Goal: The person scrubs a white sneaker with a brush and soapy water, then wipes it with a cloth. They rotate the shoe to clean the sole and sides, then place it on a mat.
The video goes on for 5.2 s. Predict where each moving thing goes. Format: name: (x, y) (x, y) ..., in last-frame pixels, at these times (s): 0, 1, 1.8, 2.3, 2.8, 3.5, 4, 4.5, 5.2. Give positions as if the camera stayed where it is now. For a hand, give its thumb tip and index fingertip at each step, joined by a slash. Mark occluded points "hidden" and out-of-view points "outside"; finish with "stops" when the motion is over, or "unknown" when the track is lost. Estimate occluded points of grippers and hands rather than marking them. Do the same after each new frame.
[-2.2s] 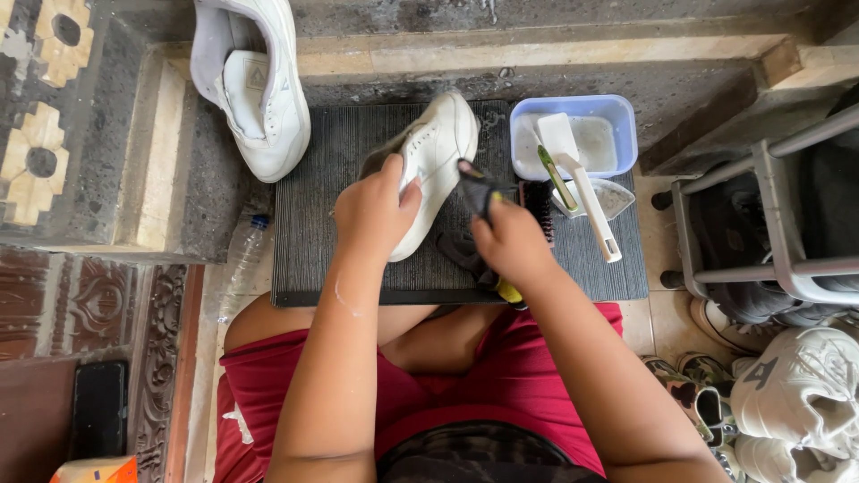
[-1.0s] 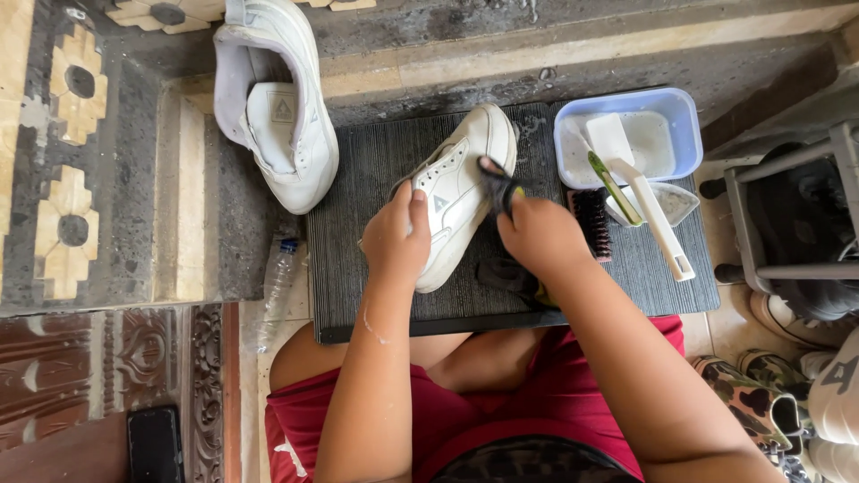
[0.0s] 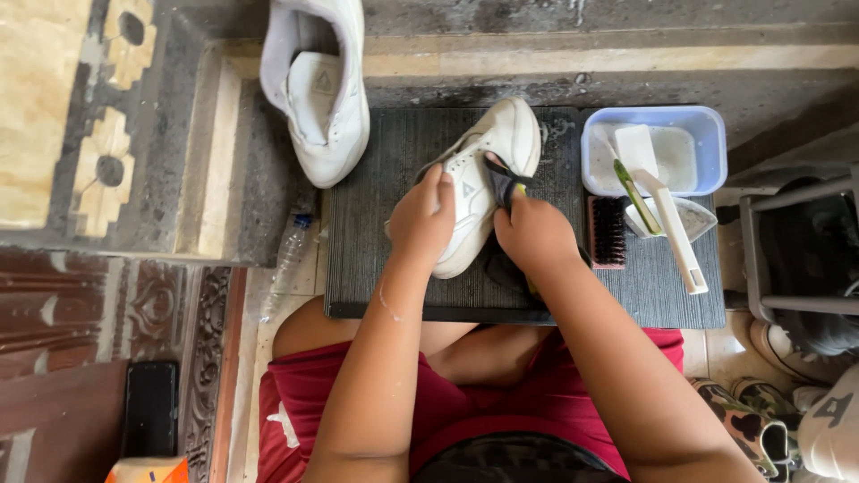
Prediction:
white sneaker: (472, 181) (496, 170) (471, 226) (471, 234) (470, 244) (430, 212) (469, 241) (465, 200) (517, 166)
dark grey and yellow cloth: (510, 231) (534, 271) (555, 251) (551, 264) (554, 270) (537, 265) (538, 271) (527, 259) (535, 264)
left hand: (446, 173)/(441, 164) (483, 184)/(479, 190) (482, 244)/(470, 225) (487, 250)/(483, 242) (448, 256)/(374, 230) (379, 232)/(391, 233) (460, 296)/(478, 303) (422, 206)/(443, 216) (498, 170)/(542, 107)
right hand: (503, 212)/(515, 217) (503, 268)/(516, 284) (535, 218)/(547, 222) (543, 203)/(548, 206) (543, 214)/(547, 208) (519, 211)/(533, 219) (526, 246)/(538, 246) (523, 223)/(529, 224) (531, 223)/(516, 252)

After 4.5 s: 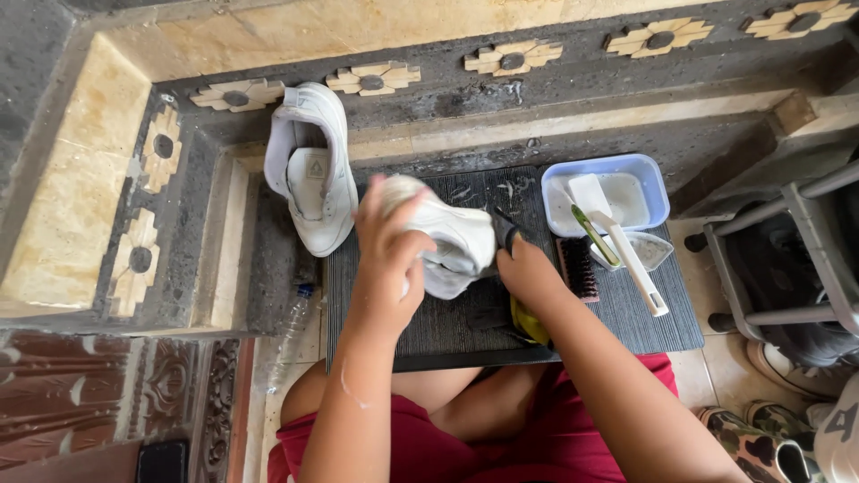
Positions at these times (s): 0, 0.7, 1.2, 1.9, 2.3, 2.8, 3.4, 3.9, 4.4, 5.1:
white sneaker: (443, 235) (480, 202) (490, 192) (509, 194) (516, 215) (479, 249) (491, 277) (453, 280) (435, 295) (447, 290)
dark grey and yellow cloth: (517, 293) (517, 290) (510, 296) (523, 292) (576, 255) (538, 285) (513, 287) (500, 293) (504, 334) (515, 337)
left hand: (408, 244)/(425, 249) (466, 207)/(492, 155) (488, 198)/(494, 128) (501, 207)/(518, 139) (495, 208)/(516, 177) (469, 211)/(479, 182) (486, 233)/(482, 258) (407, 232)/(420, 253) (371, 253)/(388, 274) (411, 235)/(417, 265)
right hand: (508, 260)/(514, 261) (508, 253)/(498, 281) (498, 263)/(491, 298) (520, 257)/(508, 296) (565, 254)/(570, 275) (536, 277)/(534, 299) (518, 315)/(551, 320) (492, 305)/(520, 326) (507, 286)/(504, 334) (502, 263)/(512, 326)

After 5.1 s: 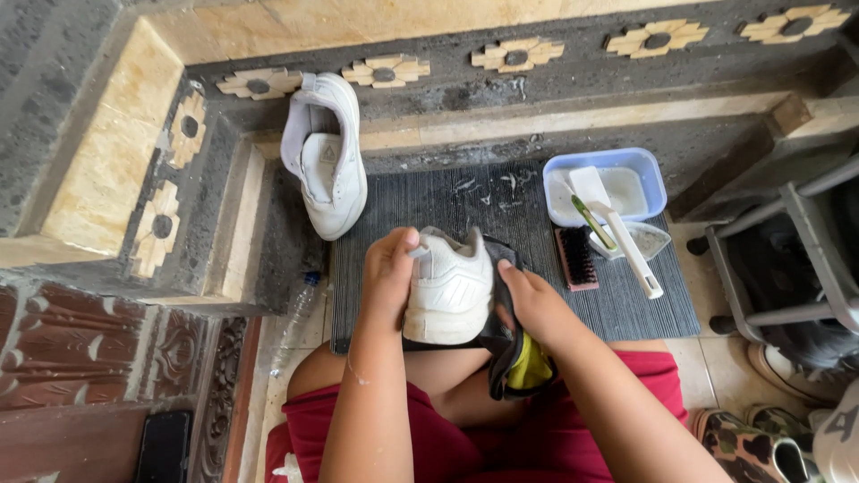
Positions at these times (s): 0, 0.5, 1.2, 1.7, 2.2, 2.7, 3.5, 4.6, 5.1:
white sneaker: (448, 286) (449, 268) (440, 260) (441, 260) (437, 267) (430, 303) (429, 307) (469, 268) (474, 276)
dark grey and yellow cloth: (513, 335) (499, 332) (497, 326) (508, 330) (515, 340) (514, 355) (527, 346) (508, 354) (522, 306)
left hand: (415, 231)/(420, 261) (401, 215)/(409, 245) (391, 227)/(401, 241) (390, 214)/(395, 239) (382, 215)/(386, 248) (383, 246)/(385, 282) (394, 244)/(398, 280) (436, 218)/(438, 249) (488, 234)/(466, 267)
right hand: (503, 262)/(510, 324) (515, 278)/(498, 328) (490, 263)/(497, 300) (510, 269)/(505, 307) (519, 284)/(515, 321) (499, 299)/(505, 325) (505, 293)/(509, 291) (512, 324)/(490, 351) (506, 319)/(504, 288)

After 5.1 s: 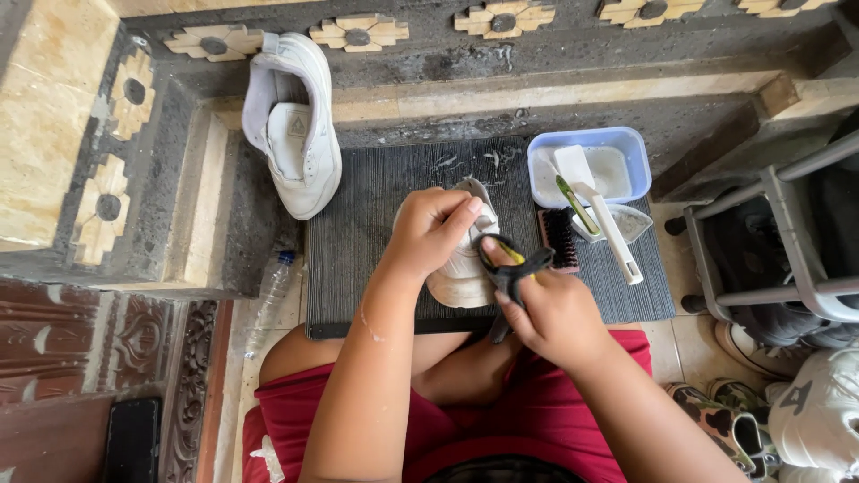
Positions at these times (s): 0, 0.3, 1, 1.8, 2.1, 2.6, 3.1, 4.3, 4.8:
white sneaker: (463, 248) (460, 249) (462, 248) (429, 250) (432, 253) (449, 224) (440, 227) (441, 219) (438, 229)
dark grey and yellow cloth: (513, 279) (493, 289) (532, 278) (488, 286) (480, 293) (499, 297) (496, 254) (464, 248) (493, 267)
left hand: (478, 203)/(455, 238) (477, 206)/(450, 243) (462, 202)/(447, 244) (407, 199)/(419, 223) (405, 222)/(398, 255) (425, 260)/(422, 277) (431, 289)/(429, 299) (435, 279)/(436, 280) (474, 285)/(395, 255)
right hand: (496, 293)/(494, 261) (482, 312)/(508, 310) (529, 261)/(536, 289) (474, 278)/(493, 299) (464, 264)/(476, 291) (483, 228)/(489, 251) (462, 177)/(470, 179) (470, 254)/(475, 253) (468, 225)/(476, 226)

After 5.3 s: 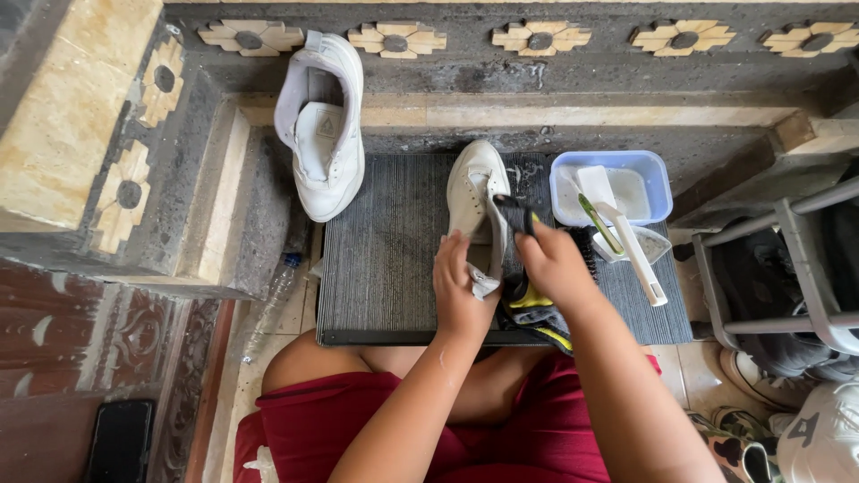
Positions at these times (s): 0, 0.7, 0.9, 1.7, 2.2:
dark grey and yellow cloth: (526, 279) (528, 252) (529, 236) (547, 257) (548, 258)
left hand: (497, 267)/(465, 238) (496, 271)/(460, 234) (512, 272)/(455, 227) (496, 268)/(448, 221) (498, 269)/(449, 221)
right hand: (525, 239)/(520, 257) (499, 196)/(483, 188) (518, 206)/(523, 189) (519, 236)/(526, 215) (520, 238)/(527, 217)

